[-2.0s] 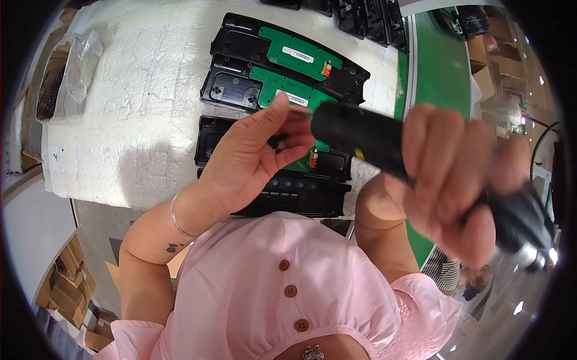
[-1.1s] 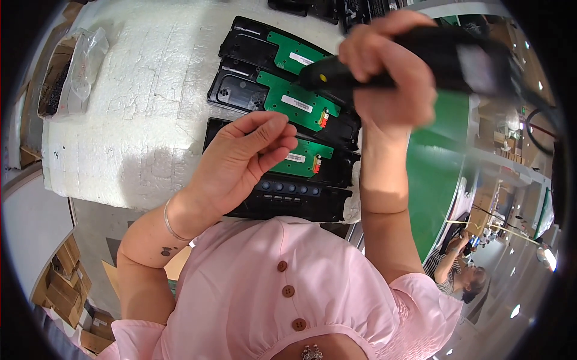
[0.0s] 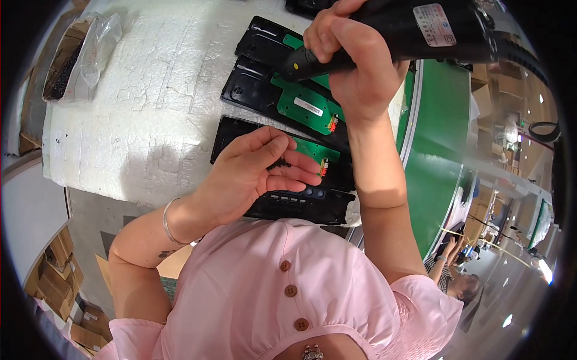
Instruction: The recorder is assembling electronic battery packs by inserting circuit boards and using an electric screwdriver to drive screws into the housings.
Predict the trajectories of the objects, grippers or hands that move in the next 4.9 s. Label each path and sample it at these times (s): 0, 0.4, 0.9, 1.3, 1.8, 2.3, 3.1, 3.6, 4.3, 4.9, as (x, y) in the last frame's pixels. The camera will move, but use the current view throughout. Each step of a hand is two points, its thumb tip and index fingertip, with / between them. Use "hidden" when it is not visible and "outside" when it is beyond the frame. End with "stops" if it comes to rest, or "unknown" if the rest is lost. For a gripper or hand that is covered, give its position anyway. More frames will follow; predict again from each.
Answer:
black electric screwdriver: (392, 34) (394, 44) (407, 247) (402, 201) (396, 184) (407, 254) (411, 234) (411, 185) (403, 155) (399, 255)
handful of small black screws: (279, 164) (282, 181) (286, 201) (288, 215) hidden hidden (286, 187) (298, 198) (272, 187) (291, 205)
left hand: (279, 135)/(303, 143) (269, 129)/(282, 129) (280, 160)/(297, 167) (290, 191)/(310, 192) (286, 191)/(298, 182) (284, 170)/(300, 171) (289, 154)/(311, 167) (299, 170)/(323, 171) (300, 184)/(310, 181) (297, 178)/(315, 185)
right hand: (342, 8)/outside (349, 43)/(369, 1) (432, 319)/(457, 289) (391, 198)/(402, 156) (369, 179)/(374, 152) (430, 317)/(463, 289) (442, 282)/(456, 256) (414, 184)/(423, 151) (378, 151)/(385, 122) (419, 309)/(452, 283)

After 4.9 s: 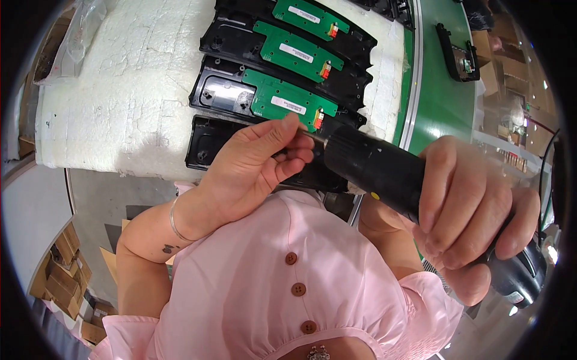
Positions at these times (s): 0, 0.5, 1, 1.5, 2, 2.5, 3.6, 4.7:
black electric screwdriver: (428, 196) (416, 144) (427, 164) (403, 218) (396, 113) (406, 156) (354, 5) (435, 212)
handful of small black screws: (279, 153) (275, 158) (271, 162) (267, 167) (262, 178) hidden (266, 156) hidden
left hand: (285, 118)/(309, 129) (294, 155)/(310, 157) (282, 142)/(296, 137) (268, 133)/(296, 138) (268, 147)/(291, 158) (253, 123)/(270, 126) (266, 133)/(289, 138) (300, 128)/(319, 134)
right hand: (464, 280)/(506, 233) (392, 143)/(401, 94) (434, 202)/(467, 158) (426, 315)/(478, 274) (360, 120)/(357, 55) (414, 205)/(460, 135) outside (459, 294)/(492, 261)

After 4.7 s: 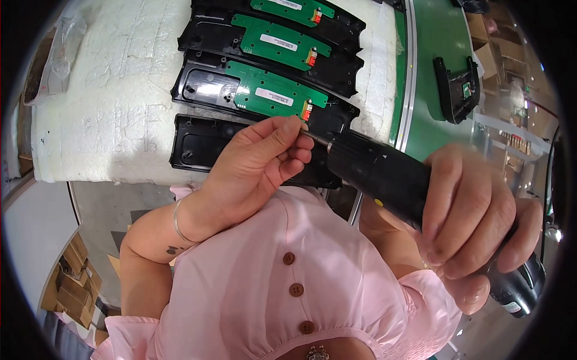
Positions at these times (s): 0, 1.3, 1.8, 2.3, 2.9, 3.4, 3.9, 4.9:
black electric screwdriver: (433, 202) (452, 180) (440, 122) (423, 71) (442, 202) (429, 153) (426, 144) (450, 144)
handful of small black screws: hidden hidden (300, 155) hidden hidden hidden hidden (309, 173)
left hand: (281, 120)/(303, 125) (290, 113)/(302, 117) (299, 114)/(333, 131) (302, 133)/(319, 134) (292, 112)/(308, 119) (304, 144)/(327, 150) (303, 150)/(319, 164) (323, 139)/(343, 156)
right hand: (461, 298)/(500, 259) (494, 272)/(537, 223) (424, 124)/(470, 72) (409, 64)/(401, 28) (466, 298)/(509, 256) (435, 170)/(445, 123) (388, 144)/(404, 101) (449, 150)/(472, 111)

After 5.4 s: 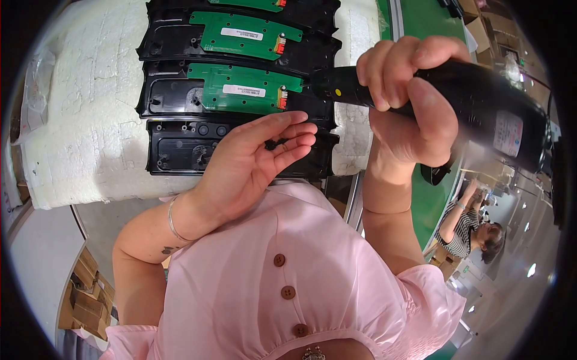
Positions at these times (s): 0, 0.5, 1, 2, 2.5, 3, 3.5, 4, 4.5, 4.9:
black electric screwdriver: (433, 99) (456, 78) (383, 75) (385, 60) (387, 50) stops
right hand: (424, 95)/(425, 47) (491, 76)/(484, 30) (387, 51)/(382, 46) (287, 155)/(280, 103) (309, 112)/(309, 62) (252, 98)/(218, 33) (101, 148)/(71, 97) (121, 151)/(93, 92) (106, 156)/(89, 101) (138, 241)/(151, 228)

